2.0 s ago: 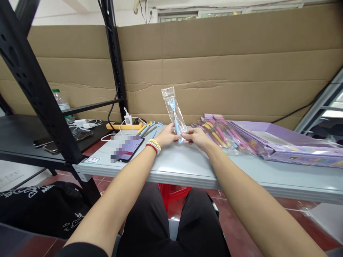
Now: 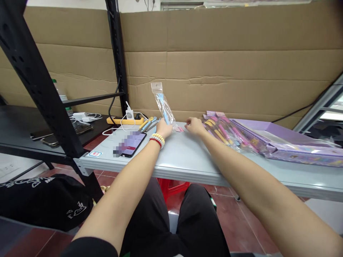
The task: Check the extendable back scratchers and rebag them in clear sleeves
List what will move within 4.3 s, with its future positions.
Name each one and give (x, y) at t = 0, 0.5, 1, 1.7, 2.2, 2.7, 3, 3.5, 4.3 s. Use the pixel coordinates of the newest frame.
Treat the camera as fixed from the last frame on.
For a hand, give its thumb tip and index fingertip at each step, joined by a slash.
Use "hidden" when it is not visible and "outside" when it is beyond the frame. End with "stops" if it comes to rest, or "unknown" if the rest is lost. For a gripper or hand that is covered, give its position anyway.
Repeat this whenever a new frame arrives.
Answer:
blue back scratcher in clear sleeve: (163, 108) (173, 106) (174, 108) (177, 108) (178, 108) (182, 110) (186, 126) (186, 122) (186, 123)
small pink label card: (179, 129) (179, 129) (179, 131) (181, 131) (186, 126) (199, 108) (206, 109) (208, 115) (209, 114)
left hand: (173, 128)/(171, 123) (176, 130)/(174, 126) (175, 131)/(174, 127) (177, 132)/(175, 128) (175, 133)/(176, 128) (173, 132)/(178, 125) (172, 129)/(176, 124) (170, 127)/(174, 123) (168, 128)/(173, 123)
right hand: (185, 127)/(184, 123) (177, 130)/(181, 133) (179, 131)/(180, 129) (179, 134)/(183, 131) (188, 129)/(187, 125) (199, 110)/(199, 111) (204, 112)/(207, 111) (207, 116)/(207, 113) (205, 119)/(208, 119)

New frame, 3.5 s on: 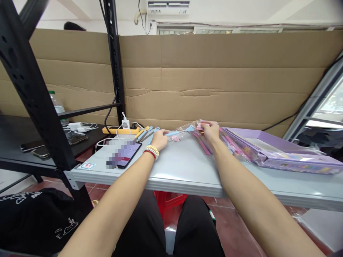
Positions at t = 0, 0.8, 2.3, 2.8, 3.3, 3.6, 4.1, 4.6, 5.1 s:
left hand: (165, 137)/(169, 132) (163, 137)/(168, 133) (163, 137)/(167, 132) (163, 137)/(168, 132) (163, 137)/(167, 132) (163, 137)/(168, 132) (162, 136)/(167, 132) (159, 135)/(163, 130) (158, 136)/(163, 131)

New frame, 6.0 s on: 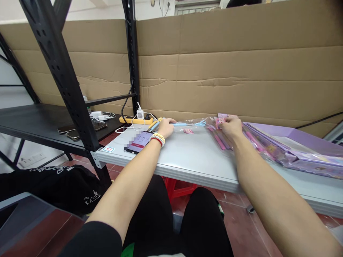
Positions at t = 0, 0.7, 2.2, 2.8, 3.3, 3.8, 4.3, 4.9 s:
blue back scratcher in clear sleeve: (191, 124) (191, 123) (190, 125) (189, 124) (189, 125) (190, 125) (194, 127) (198, 130)
small pink label card: (220, 122) (220, 120) (212, 122) (210, 121) (209, 123) (212, 123) (216, 121) (221, 117)
left hand: (171, 127)/(176, 123) (171, 127)/(176, 122) (170, 128)/(175, 123) (169, 128)/(174, 123) (170, 128)/(175, 123) (171, 128)/(176, 124) (174, 130)/(179, 125) (181, 138)/(185, 138)
right hand: (219, 125)/(218, 123) (215, 120)/(218, 119) (213, 124)/(215, 122) (210, 122)/(212, 122) (208, 125)/(213, 123) (210, 123)/(212, 124) (216, 121)/(217, 123) (219, 116)/(221, 117)

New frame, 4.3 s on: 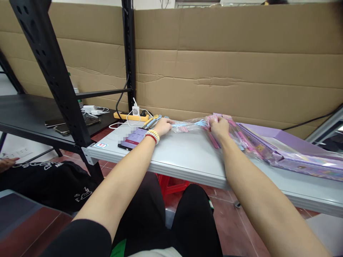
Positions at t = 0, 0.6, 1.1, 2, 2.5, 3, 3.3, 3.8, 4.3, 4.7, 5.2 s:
blue back scratcher in clear sleeve: (189, 125) (193, 128) (188, 113) (198, 100) (230, 120) (230, 128) (234, 134) stops
small pink label card: (211, 121) (216, 117) (201, 96) (200, 72) (222, 105) (218, 114) stops
left hand: (170, 128)/(174, 123) (176, 136)/(181, 136) (174, 128)/(177, 125) (187, 130)/(191, 128) (172, 134)/(177, 136) (173, 136)/(178, 138) (175, 138)/(178, 139) (176, 137)/(178, 139) (167, 130)/(165, 127) (167, 129)/(160, 127) (165, 128)/(161, 128)
right hand: (211, 120)/(212, 123) (214, 115)/(216, 117) unknown

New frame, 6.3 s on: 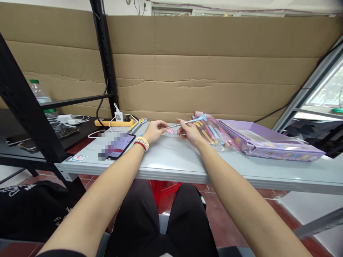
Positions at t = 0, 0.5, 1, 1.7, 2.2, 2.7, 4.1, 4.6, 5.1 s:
blue claw back scratcher with metal shaft: (188, 122) (191, 124) (190, 124) (191, 121) (191, 121) (192, 122) (190, 122) (190, 121) (180, 126)
blue handle grip: hidden (153, 132) (155, 131) (163, 127) (164, 127) (166, 127) (164, 128) (165, 129) (157, 128)
left hand: (167, 130)/(169, 128) (151, 132)/(149, 129) (151, 132)/(151, 131) (157, 129)/(159, 128) (158, 129)/(160, 129) (160, 128)/(163, 127) (160, 126)/(161, 131) (166, 128)/(165, 132) (156, 130)/(156, 130)
right hand: (177, 122)/(175, 125) (185, 118)/(182, 120) (181, 122)/(181, 122) (190, 115)/(187, 120) (194, 114)/(189, 120) (197, 113)/(191, 120) (187, 116)/(187, 121) (181, 119)/(181, 122) (200, 112)/(194, 118)

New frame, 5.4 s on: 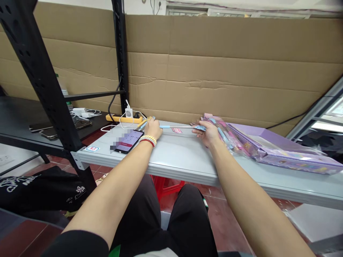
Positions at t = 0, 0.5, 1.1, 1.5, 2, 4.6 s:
blue handle grip: (163, 127) (164, 129) (172, 128) (174, 127) (174, 127) (174, 130)
left hand: (158, 128)/(159, 127) (163, 132)/(161, 130) (169, 130)/(165, 129) (171, 130)/(167, 129) (172, 129)/(166, 129) (177, 130)/(177, 131)
right hand: (198, 121)/(199, 123) (191, 126)/(197, 124) (189, 125)/(195, 125) (190, 124)/(195, 124) (188, 124)/(194, 123) (264, 146)/(263, 148)

